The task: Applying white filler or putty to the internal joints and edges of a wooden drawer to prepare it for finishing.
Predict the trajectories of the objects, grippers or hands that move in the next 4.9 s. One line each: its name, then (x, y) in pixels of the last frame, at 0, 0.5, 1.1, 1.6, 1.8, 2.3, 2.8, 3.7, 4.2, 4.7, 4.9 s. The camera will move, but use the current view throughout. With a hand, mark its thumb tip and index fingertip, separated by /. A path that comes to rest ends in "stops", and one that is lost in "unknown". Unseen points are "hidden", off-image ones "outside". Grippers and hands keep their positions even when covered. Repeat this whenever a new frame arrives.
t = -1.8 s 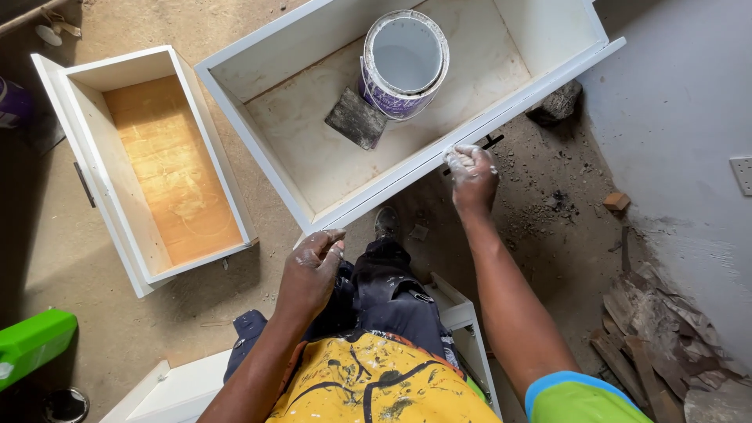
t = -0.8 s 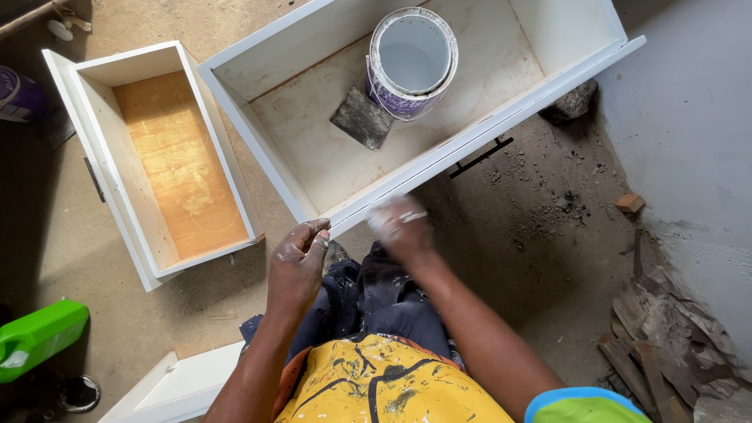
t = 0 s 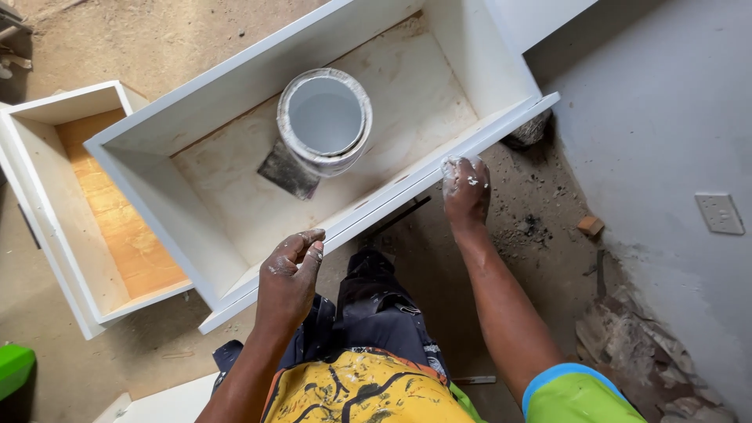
white wadded cloth: (451, 172) (542, 95) (562, 72) (353, 125) (360, 120) (362, 112) (368, 135) (375, 152) (351, 232) (369, 273) (367, 277)
left hand: (317, 245)/(324, 234) (378, 186)/(383, 178) (373, 199)/(369, 190) (327, 227)/(325, 212) (305, 248)/(303, 234) (271, 257)/(278, 254) (256, 266)/(277, 265) (204, 345)/(194, 348) (217, 328)/(219, 323) (229, 306)/(232, 295) (226, 301)/(227, 290)
right hand: (448, 166)/(451, 166) (542, 89)/(543, 88) (578, 66)/(576, 59) (360, 134)/(350, 126) (358, 127)/(352, 124) (361, 113)/(365, 125) (363, 126)/(365, 128) (366, 143)/(375, 145) (345, 224)/(341, 225) (368, 265)/(357, 259) (365, 271)/(359, 266)

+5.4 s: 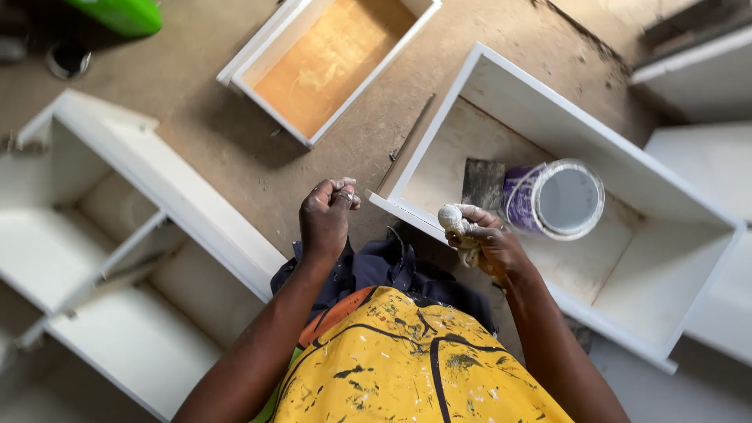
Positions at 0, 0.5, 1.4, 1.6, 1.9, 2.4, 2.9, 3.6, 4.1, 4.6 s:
white wadded cloth: (457, 228) (404, 194) (380, 190) (386, 184) (437, 219) (408, 209) (349, 169) (450, 241) (372, 183) (393, 138)
left hand: (350, 192)/(355, 187) (349, 255)/(352, 247) (332, 256)/(335, 247) (335, 257)/(338, 249) (337, 253)/(341, 245) (342, 254)/(347, 246) (329, 258)/(332, 250) (330, 246)/(335, 237) (334, 247)/(339, 237) (321, 252)/(324, 244)
right hand: (461, 222)/(456, 210) (404, 195)/(394, 184) (381, 190)/(383, 195) (387, 186)/(390, 188) (435, 220)/(440, 224) (409, 207)/(412, 210) (346, 172)/(349, 164) (449, 249)/(448, 241) (374, 192)/(368, 188) (391, 144)/(393, 141)

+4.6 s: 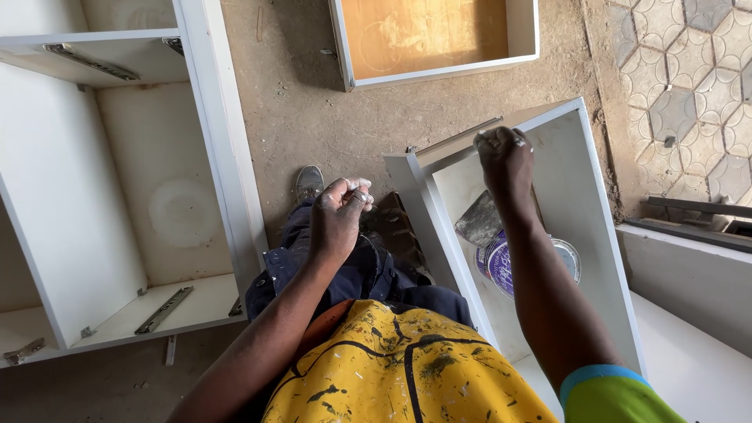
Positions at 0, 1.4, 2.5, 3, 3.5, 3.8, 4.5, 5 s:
white wadded cloth: (486, 140) (480, 318) (530, 250) (541, 265) (534, 282) (531, 285) (529, 276) (513, 288)
left hand: (363, 192)/(369, 186) (403, 297)/(410, 296) (513, 373)/(515, 342) (491, 358)/(490, 331) (482, 361)/(476, 339) (473, 362)/(469, 340) (468, 363)/(464, 340) (459, 361)/(454, 340)
right hand: (481, 144)/(483, 143) (470, 322)/(472, 315) (532, 255)/(530, 247) (544, 255)/(538, 262) (534, 285)/(534, 279) (536, 289)/(529, 281) (528, 277)/(526, 280) (520, 276)/(520, 278)

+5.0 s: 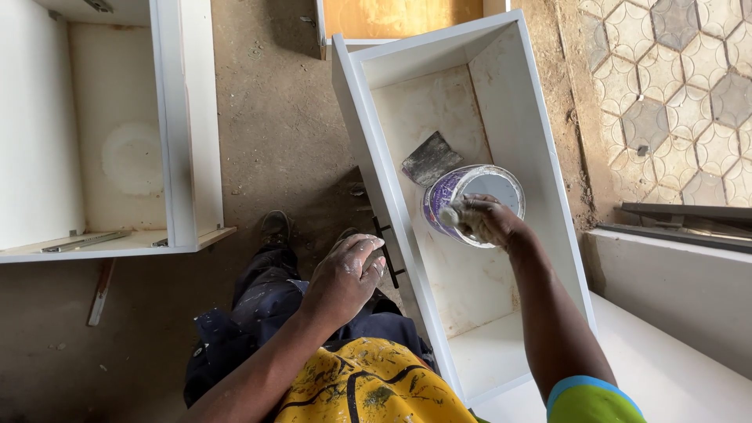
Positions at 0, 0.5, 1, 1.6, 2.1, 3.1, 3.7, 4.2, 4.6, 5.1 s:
white wadded cloth: (454, 217) (421, 189) (408, 188) (411, 212) (415, 250) (364, 72) (418, 247) (453, 353) (416, 265) (370, 148)
left hand: (380, 262)/(378, 244) (366, 260)/(364, 245) (359, 254)/(359, 239) (370, 249)/(371, 232) (383, 242)/(384, 229) (336, 147)/(339, 141) (380, 222)/(381, 211) (394, 272)/(394, 263) (368, 244)/(368, 234) (333, 185)/(335, 182)
right hand: (460, 203)/(460, 206) (425, 190)/(423, 185) (405, 197)/(406, 189) (398, 215)/(402, 211) (415, 254)/(415, 255) (366, 79)/(363, 83) (414, 257)/(413, 256) (441, 358)/(445, 345) (405, 267)/(410, 260) (362, 152)/(365, 149)

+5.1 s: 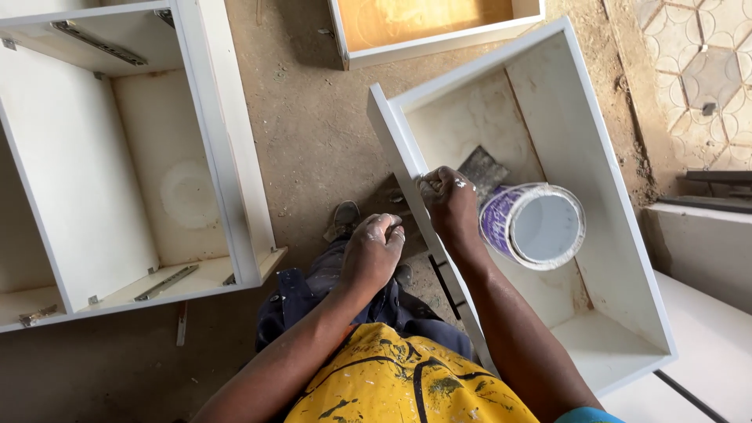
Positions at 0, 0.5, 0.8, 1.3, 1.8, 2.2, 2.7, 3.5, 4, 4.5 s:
white wadded cloth: (429, 186) (406, 97) (454, 78) (553, 216) (524, 205) (526, 207) (527, 219) (551, 268) (505, 360) (502, 413)
left hand: (399, 231)/(398, 224) (373, 195)/(375, 191) (368, 184)/(371, 181) (440, 221)/(440, 217) (500, 306)/(501, 268) (478, 305)/(475, 270) (476, 305)/(471, 275) (475, 279)/(472, 259) (464, 291)/(468, 274) (491, 327)/(499, 316)
right hand: (422, 192)/(424, 186) (402, 102)/(402, 99) (441, 85)/(444, 83) (548, 221)/(551, 211) (524, 210)/(526, 202) (529, 208)/(527, 203) (531, 212)/(526, 217) (561, 259)/(551, 248) (509, 366)/(520, 351) (512, 412)/(517, 401)

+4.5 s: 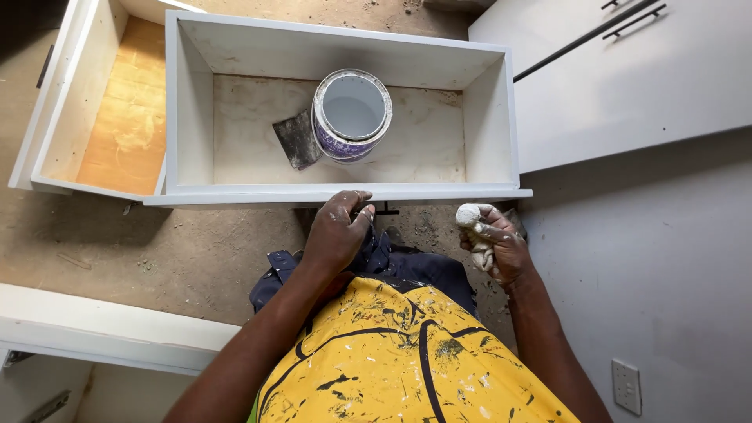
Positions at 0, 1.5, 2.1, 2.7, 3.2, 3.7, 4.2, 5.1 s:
white wadded cloth: (475, 229) (416, 185) (503, 190) (374, 178) (301, 177) (423, 196) (410, 195) (468, 205)
left hand: (369, 207)/(371, 193) (439, 267)/(428, 263) (437, 248)/(425, 243) (402, 249)/(392, 244) (356, 250)/(351, 244) (355, 219)/(352, 213) (344, 224)/(342, 219) (377, 207)/(378, 202)
right hand: (476, 221)/(472, 212) (411, 189)/(410, 189) (505, 195)/(502, 190) (373, 186)/(374, 183) (307, 193)/(304, 190) (417, 210)/(422, 198) (405, 201)/(405, 197) (462, 204)/(466, 203)

